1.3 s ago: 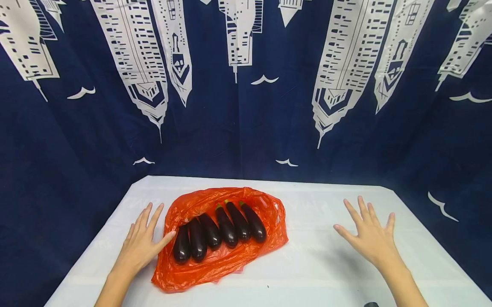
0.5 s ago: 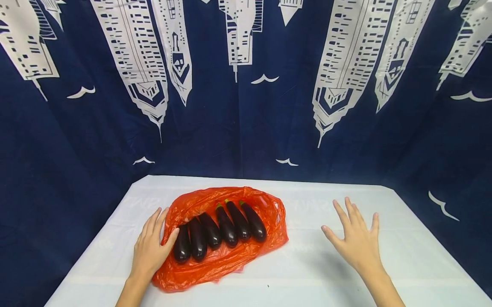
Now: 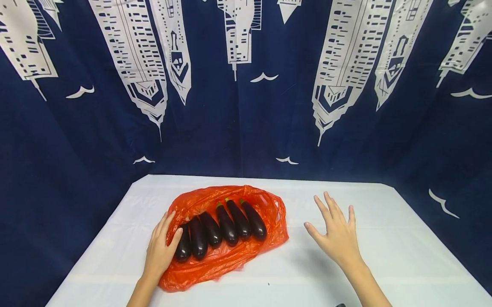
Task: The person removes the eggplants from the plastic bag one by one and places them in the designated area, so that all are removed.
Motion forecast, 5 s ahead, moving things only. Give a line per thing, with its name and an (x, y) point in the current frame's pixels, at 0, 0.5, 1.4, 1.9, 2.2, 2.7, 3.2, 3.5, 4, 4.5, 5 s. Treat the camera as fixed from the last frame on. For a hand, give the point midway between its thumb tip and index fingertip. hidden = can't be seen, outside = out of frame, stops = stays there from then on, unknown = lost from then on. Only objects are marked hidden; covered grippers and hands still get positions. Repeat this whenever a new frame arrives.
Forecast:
dark purple eggplant: (254, 221) (254, 221) (254, 221) (254, 221) (254, 221) (254, 219) (254, 220) (254, 221) (256, 223) (259, 222) (264, 228)
right hand: (315, 210) (294, 208) (275, 209) (263, 214) (260, 214) (256, 220) (256, 225) (257, 227) (260, 230) (264, 228) (270, 236)

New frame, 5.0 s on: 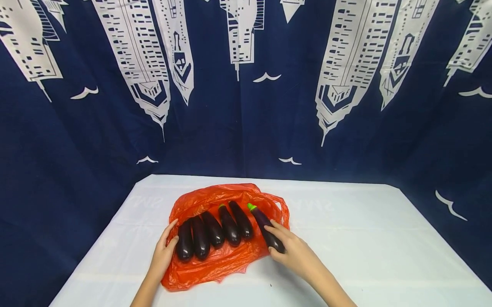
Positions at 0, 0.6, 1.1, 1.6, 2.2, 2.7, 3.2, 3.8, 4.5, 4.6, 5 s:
dark purple eggplant: (267, 229) (278, 234) (296, 225) (300, 222) (298, 224) (297, 229) stops
right hand: (272, 237) (284, 243) (301, 235) (303, 229) (300, 230) (297, 234) (296, 234) (296, 228) (282, 219) (280, 218) (268, 211)

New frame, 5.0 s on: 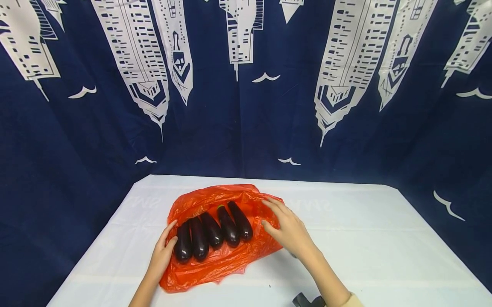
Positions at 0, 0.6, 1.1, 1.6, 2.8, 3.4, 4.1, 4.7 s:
right hand: (268, 211) (253, 214) (249, 217) (246, 220) (244, 226) (243, 229) stops

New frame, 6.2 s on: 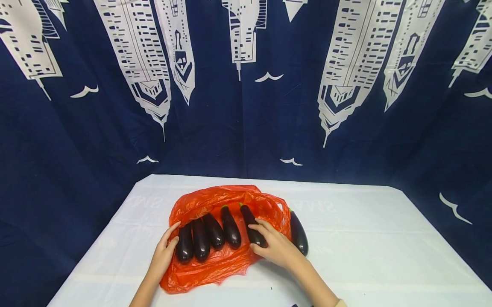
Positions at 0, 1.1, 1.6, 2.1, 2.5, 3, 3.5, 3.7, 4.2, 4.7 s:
dark purple eggplant: (254, 227) (263, 234) (271, 239) (283, 236) (298, 229) (310, 226) stops
right hand: (255, 235) (266, 245) (276, 252) (287, 252) (301, 243) (312, 237) (315, 234) (314, 234) (312, 237) (312, 238)

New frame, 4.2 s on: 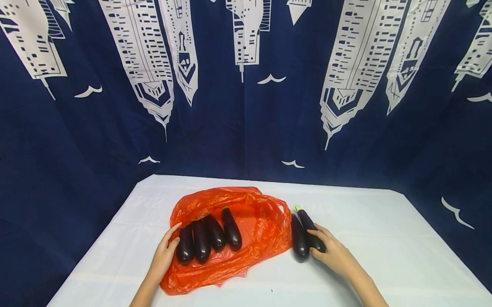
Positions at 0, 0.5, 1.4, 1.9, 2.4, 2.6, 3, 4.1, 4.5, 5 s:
right hand: (314, 240) (313, 241) (310, 236) (303, 236) (291, 236) (287, 235) (277, 233) (252, 226) (243, 225) (235, 229)

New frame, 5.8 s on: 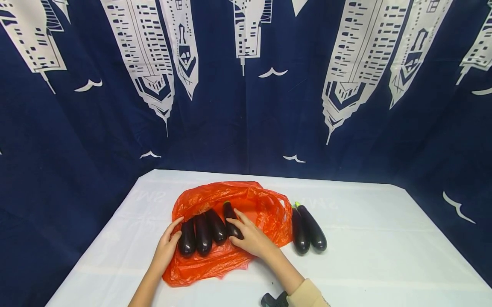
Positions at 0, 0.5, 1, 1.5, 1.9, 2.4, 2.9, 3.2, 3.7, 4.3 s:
dark purple eggplant: (233, 222) (232, 222) (233, 224) (235, 227) (236, 228) (240, 229) (249, 231) (254, 231) (264, 233) (280, 236)
right hand: (233, 228) (233, 229) (235, 232) (236, 235) (237, 237) (242, 239) (250, 242) (257, 243) (267, 246) (282, 250)

